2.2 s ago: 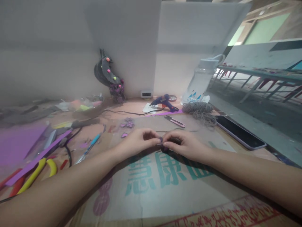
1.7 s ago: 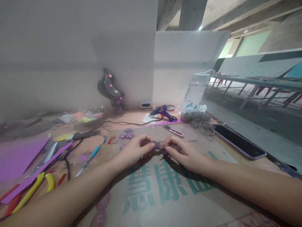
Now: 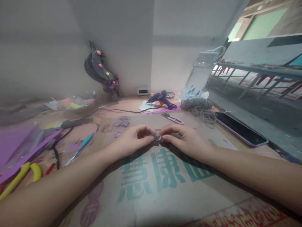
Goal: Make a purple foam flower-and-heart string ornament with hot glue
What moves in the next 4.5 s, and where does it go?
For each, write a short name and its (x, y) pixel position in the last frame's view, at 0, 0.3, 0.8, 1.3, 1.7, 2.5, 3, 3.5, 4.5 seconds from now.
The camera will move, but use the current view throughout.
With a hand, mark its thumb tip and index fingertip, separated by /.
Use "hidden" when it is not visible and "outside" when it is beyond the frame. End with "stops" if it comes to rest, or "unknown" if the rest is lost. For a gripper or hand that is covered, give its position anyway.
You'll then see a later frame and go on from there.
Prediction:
purple foam flower edged with gray yarn: (156, 137) (156, 138) (153, 132) (152, 131) (153, 133) (154, 133) (154, 130) (152, 129) (149, 126)
blue hot glue gun: (160, 98) (160, 98) (160, 98) (160, 98) (160, 98) (161, 95) (178, 94) (189, 113) (186, 122)
left hand: (156, 137)/(156, 137) (156, 137)/(156, 135) (153, 129)/(150, 129) (153, 129)/(150, 130) (153, 130)/(151, 130) (152, 130)/(152, 130) (151, 128)/(149, 129) (153, 126)/(148, 127) (150, 122)/(146, 125)
right hand: (163, 137)/(159, 137) (162, 138)/(161, 140) (161, 141)/(157, 144) (178, 115)/(172, 115) (177, 115)/(172, 105) (159, 101)/(160, 101) (168, 105)/(169, 105) (180, 117)/(178, 123) (178, 130)/(180, 135)

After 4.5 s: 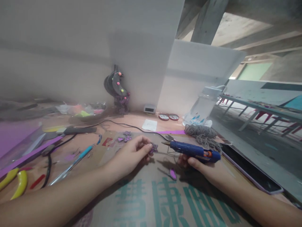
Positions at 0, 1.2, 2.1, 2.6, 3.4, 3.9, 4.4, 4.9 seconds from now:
right hand: (184, 158)/(185, 164) (179, 161)/(178, 158) (181, 161)/(183, 159) (180, 159)/(181, 159) (180, 160)/(181, 157) stops

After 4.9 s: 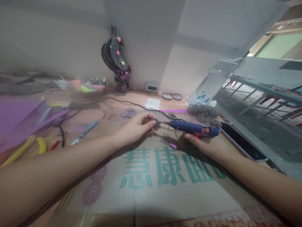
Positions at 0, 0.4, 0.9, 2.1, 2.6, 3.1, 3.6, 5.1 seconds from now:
purple foam flower edged with gray yarn: (157, 124) (157, 124) (157, 124) (159, 125) (158, 123) (158, 124) (159, 125) (161, 131)
purple foam heart on gray yarn: (174, 146) (174, 146) (174, 146) (174, 146) (174, 146) (165, 141) (170, 139) hidden
blue hot glue gun: (193, 129) (193, 129) (192, 128) (170, 96) (169, 100) stops
left hand: (157, 123)/(156, 123) (156, 122)/(156, 123) (157, 123)/(156, 124) (159, 124)/(157, 125) (158, 122)/(156, 123) (159, 123)/(156, 123) (159, 124)/(157, 125) (160, 130)/(160, 131)
right hand: (183, 132)/(185, 131) (184, 134)/(186, 133) (182, 133)/(186, 132) (166, 100)/(168, 96) (173, 118)/(172, 111) (164, 138)/(164, 143) (167, 133)/(168, 128) (169, 134)/(168, 136)

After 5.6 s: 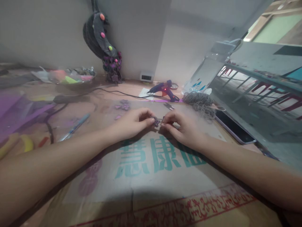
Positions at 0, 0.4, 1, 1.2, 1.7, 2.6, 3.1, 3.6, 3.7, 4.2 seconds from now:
right hand: (164, 124)/(164, 125) (163, 125)/(163, 123) (164, 120)/(165, 119) (169, 115)/(170, 116) (164, 117)/(164, 120) (161, 123)/(165, 125) (161, 123)/(165, 125) (181, 104)/(173, 105) (190, 98)/(178, 102) (181, 98)/(176, 107)

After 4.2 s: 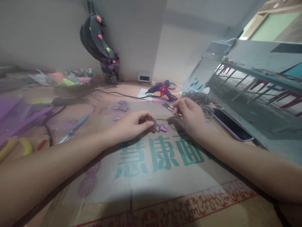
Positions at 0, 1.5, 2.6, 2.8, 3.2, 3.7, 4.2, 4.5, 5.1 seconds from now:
pink thread snips: (171, 108) (172, 109) (166, 122) (165, 123) (164, 123) (164, 124) (164, 124) (166, 118) (165, 122)
right hand: (178, 98)/(174, 106) (174, 110)/(167, 103) (166, 124)/(159, 116) (165, 124)/(160, 120) (165, 126)/(160, 120) (165, 126)/(160, 121) (164, 125)/(161, 122) (167, 121)/(161, 115) (166, 124)/(162, 121)

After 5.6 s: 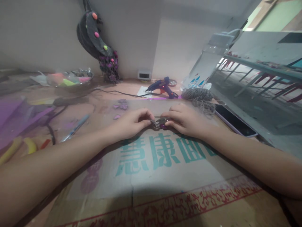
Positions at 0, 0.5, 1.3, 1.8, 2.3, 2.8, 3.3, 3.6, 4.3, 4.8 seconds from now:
purple foam flower edged with gray yarn: (153, 124) (153, 124) (153, 123) (153, 123) (153, 124) (153, 124) (153, 126) (154, 126) (153, 129) (146, 130)
pink thread snips: (165, 120) (165, 117) (165, 119) (164, 120) (164, 118) (164, 117) (164, 117) (164, 118) (169, 110) (164, 107)
left hand: (152, 121)/(153, 123) (152, 120)/(153, 121) (152, 120)/(153, 122) (152, 121)/(153, 122) (152, 121)/(153, 122) (152, 120)/(153, 119) (153, 122)/(157, 122) (156, 121)/(155, 125) (153, 113)/(149, 120) (146, 106)/(143, 117)
right hand: (165, 123)/(161, 118) (167, 121)/(162, 115) (165, 122)/(161, 118) (164, 124)/(159, 120) (165, 122)/(160, 118) (166, 121)/(161, 116) (164, 122)/(161, 113) (163, 123)/(160, 115) (170, 110)/(165, 99) (166, 115)/(158, 107)

